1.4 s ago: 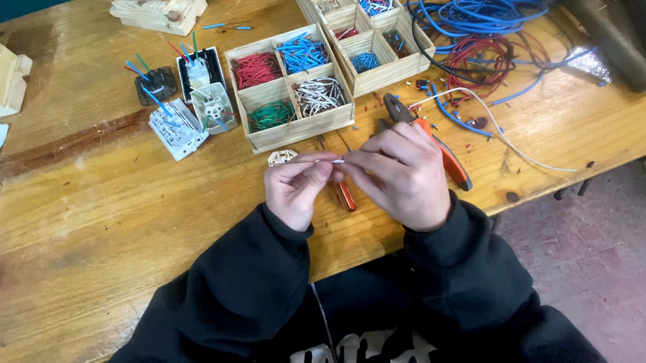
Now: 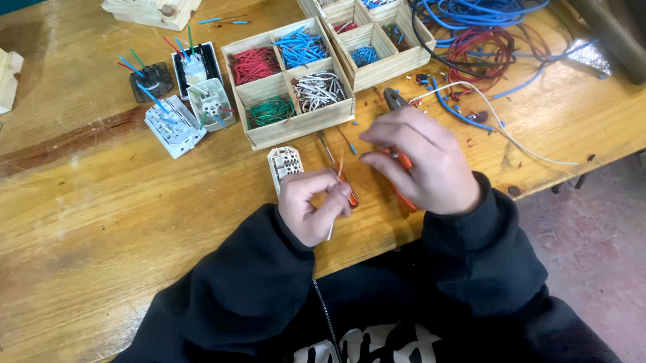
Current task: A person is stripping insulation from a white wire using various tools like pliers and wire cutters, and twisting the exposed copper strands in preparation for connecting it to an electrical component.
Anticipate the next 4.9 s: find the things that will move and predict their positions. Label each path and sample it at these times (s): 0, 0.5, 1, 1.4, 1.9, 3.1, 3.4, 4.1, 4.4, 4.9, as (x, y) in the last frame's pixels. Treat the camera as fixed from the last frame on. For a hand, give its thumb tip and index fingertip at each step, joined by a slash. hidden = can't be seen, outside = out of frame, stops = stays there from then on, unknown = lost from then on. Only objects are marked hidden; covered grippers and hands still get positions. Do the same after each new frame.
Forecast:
short white wire with stripped copper end: (335, 199) (341, 205) (343, 180) (333, 169) (320, 156) hidden hidden hidden hidden hidden
white electrical socket module: (287, 170) (287, 170) (287, 170) (287, 170) (287, 170) (287, 170) (287, 170) (287, 170) (281, 175) (280, 182)
left hand: (350, 180)/(344, 211) (361, 196)/(335, 219) (353, 177)/(360, 179) (352, 174)/(364, 185) (321, 158)/(345, 154) (361, 210)/(350, 177) (361, 208)/(351, 176) (355, 205)/(342, 172) (296, 192)/(280, 149) (295, 199)/(284, 157)
right hand: (359, 156)/(363, 148) (359, 162)/(357, 163) (363, 166)/(362, 164) (364, 153)/(360, 149) (324, 185)/(333, 177) (370, 155)/(367, 158) (357, 156)/(354, 158) (358, 155)/(357, 157) (343, 170)/(341, 163) (330, 176)/(326, 173)

